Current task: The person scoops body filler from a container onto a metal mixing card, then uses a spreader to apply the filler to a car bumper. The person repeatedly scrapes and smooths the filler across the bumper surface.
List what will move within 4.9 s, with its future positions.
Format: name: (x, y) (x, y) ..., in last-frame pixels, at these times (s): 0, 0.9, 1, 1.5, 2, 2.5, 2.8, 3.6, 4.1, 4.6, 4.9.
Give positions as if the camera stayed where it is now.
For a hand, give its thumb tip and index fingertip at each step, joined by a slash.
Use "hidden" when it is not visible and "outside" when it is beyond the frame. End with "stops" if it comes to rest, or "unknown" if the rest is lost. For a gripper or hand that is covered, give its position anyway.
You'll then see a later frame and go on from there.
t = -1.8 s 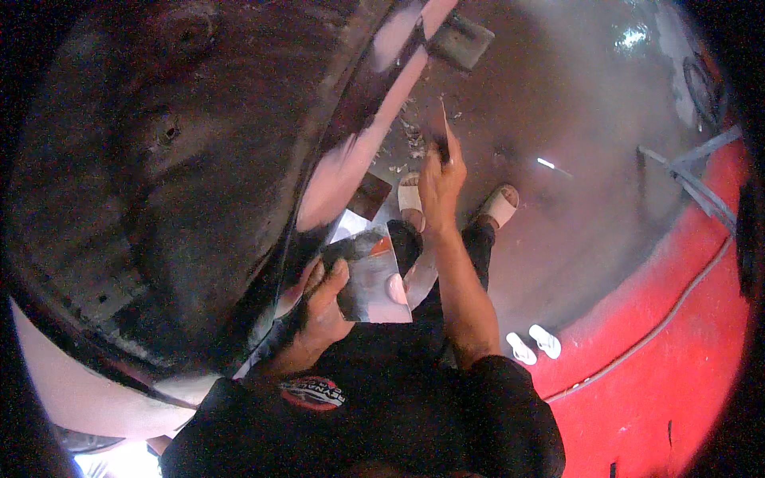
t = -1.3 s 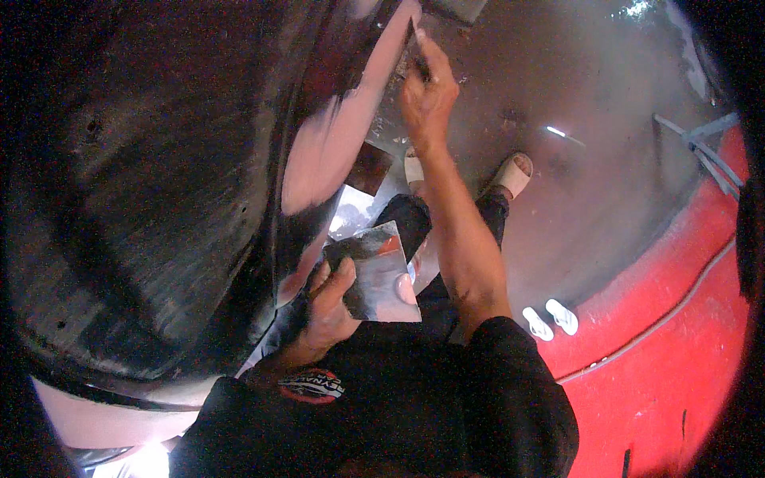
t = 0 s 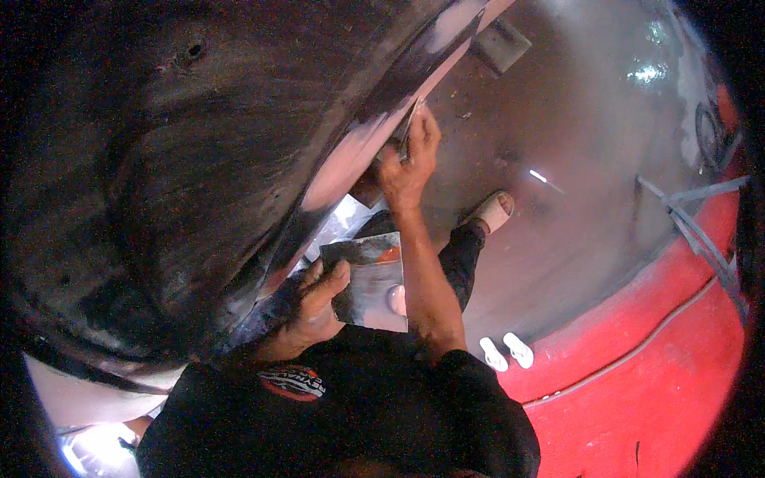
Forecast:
metal mixing card with red hardener smear: (367, 280) (460, 293) (469, 293) (439, 302) (403, 282) (386, 307) (362, 303) (381, 307) stops
metal filler spreader with pink-coated edge: (410, 128) (489, 379) (485, 380) (587, 266) (500, 297) (516, 246) (543, 91) (480, 30) (488, 26) (517, 16) (505, 18)
left hand: (344, 265)/(366, 245) (433, 278)/(448, 245) (443, 277)/(460, 248) (401, 293)/(417, 253) (391, 282)/(394, 255) (376, 296)/(377, 284) (349, 293)/(347, 284) (374, 300)/(371, 295) (376, 302)/(371, 295) (376, 298)/(375, 294) (373, 297)/(372, 294)
right hand: (399, 144)/(418, 107) (489, 404)/(471, 412) (492, 401)/(474, 411) (592, 290)/(587, 264) (524, 324)/(511, 306) (535, 252)/(543, 214) (539, 125)/(532, 82) (489, 62)/(459, 37) (482, 61)/(463, 32) (507, 53)/(487, 22) (493, 56)/(473, 32)

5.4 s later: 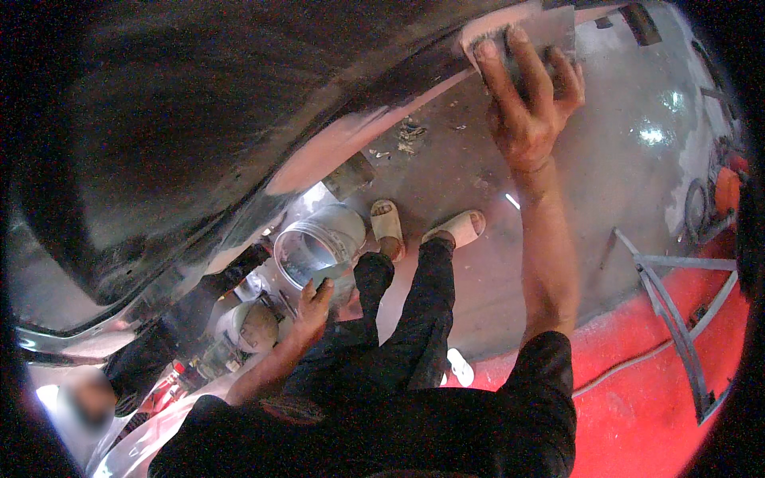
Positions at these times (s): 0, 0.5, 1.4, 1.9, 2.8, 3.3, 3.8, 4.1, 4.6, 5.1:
metal mixing card with red hardener smear: (337, 292) (337, 291) (334, 287) (331, 287) (377, 289) (432, 392) (278, 449) (166, 402) (155, 415) (160, 420)
metal filler spreader with pink-coated edge: (521, 42) (543, 31) (503, 49) (556, 64) (428, 305) outside (359, 452) (292, 461) (221, 438) hidden
left hand: (330, 281)/(331, 278) (330, 281)/(328, 279) (325, 284)/(322, 276) (321, 278)/(320, 274) (350, 303)/(368, 269) (376, 373)/(430, 343) (239, 453)/(265, 405) (157, 408)/(151, 368) (135, 397)/(134, 385) (132, 405)/(136, 383)
right hand: (505, 81)/(482, 50) (531, 59)/(512, 27) (492, 62)/(517, 13) (538, 89)/(551, 43) (421, 342)/(406, 322) outside (412, 462)/(334, 458) outside/(281, 463) (264, 459)/(197, 438) unknown

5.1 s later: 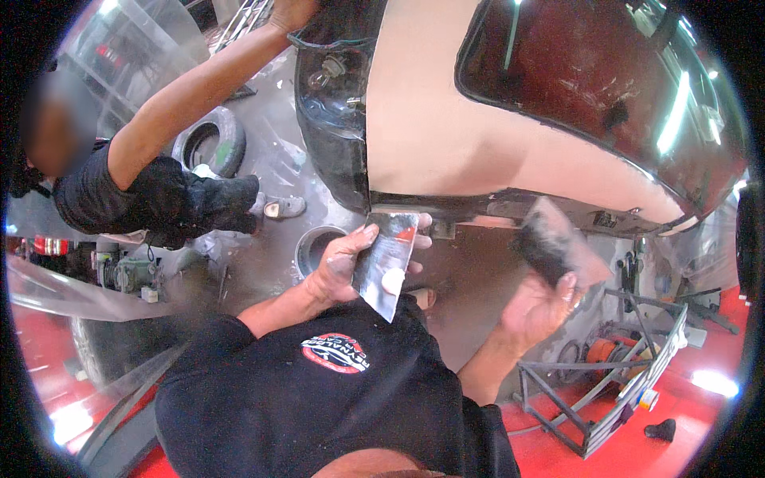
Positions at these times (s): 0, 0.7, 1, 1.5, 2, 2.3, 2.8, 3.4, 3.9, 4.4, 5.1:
metal mixing card with red hardener smear: (386, 262) (387, 253) (401, 266) (387, 244) (376, 240) (368, 240) (354, 242) (306, 256) (288, 258) (296, 240) (330, 199)
metal filler spreader with pink-coated edge: (559, 247) (500, 214) (471, 192) (470, 160) (456, 157) (437, 150) (421, 128) (422, 93) (450, 34) (634, 186) (470, 271)
left hand: (374, 224)/(415, 219) (358, 220)/(408, 198) (371, 231)/(417, 186) (344, 211)/(402, 172) (338, 207)/(390, 173) (329, 208)/(374, 175) (318, 209)/(357, 186) (278, 220)/(302, 212) (261, 227)/(287, 203) (261, 210)/(304, 187) (298, 169)/(339, 164)
right hand: (554, 268)/(570, 250) (501, 229)/(513, 222) (476, 214)/(478, 198) (480, 185)/(471, 166) (471, 181)/(460, 161) (443, 177)/(438, 156) (407, 162)/(415, 135) (401, 124)/(419, 93) (432, 62)/(453, 27) (593, 177)/(615, 171) (481, 278)/(490, 273)

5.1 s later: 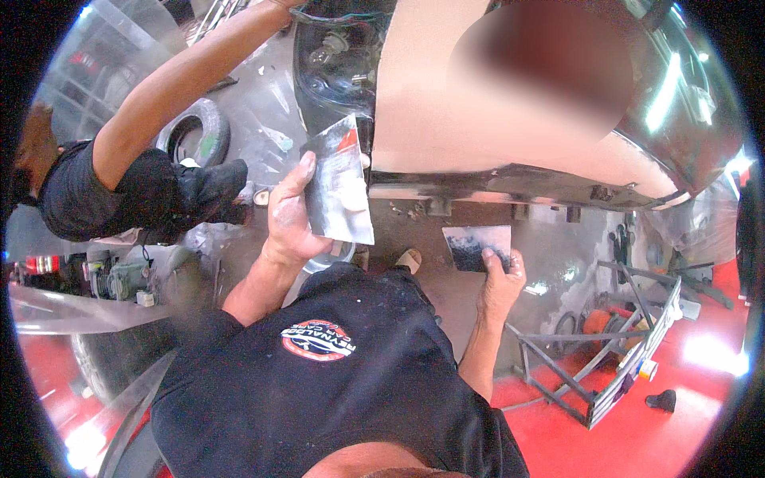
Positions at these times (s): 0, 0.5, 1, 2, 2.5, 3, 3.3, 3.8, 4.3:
metal mixing card with red hardener smear: (338, 183) (337, 174) (347, 168) (397, 223) (337, 202) (337, 206) (338, 195) (353, 204) (430, 245)
metal filler spreader with pink-coated edge: (477, 247) (493, 253) (510, 225) (449, 234) (479, 258) (464, 257) (459, 268) (450, 271) (482, 305)
left hand: (302, 153)/(345, 145) (304, 159)/(323, 142) (318, 151)/(336, 128) (385, 203)/(400, 190) (314, 184)/(338, 175) (324, 194)/(330, 179) (322, 183)/(328, 166) (336, 192)/(344, 177) (426, 238)/(429, 221)
right hand: (489, 254)/(496, 249) (498, 261)/(508, 241) (509, 251)/(509, 233) (436, 275)/(426, 254) (484, 263)/(496, 243) (467, 265)/(471, 243) (461, 274)/(465, 251) (450, 281)/(452, 261) (482, 313)/(486, 298)

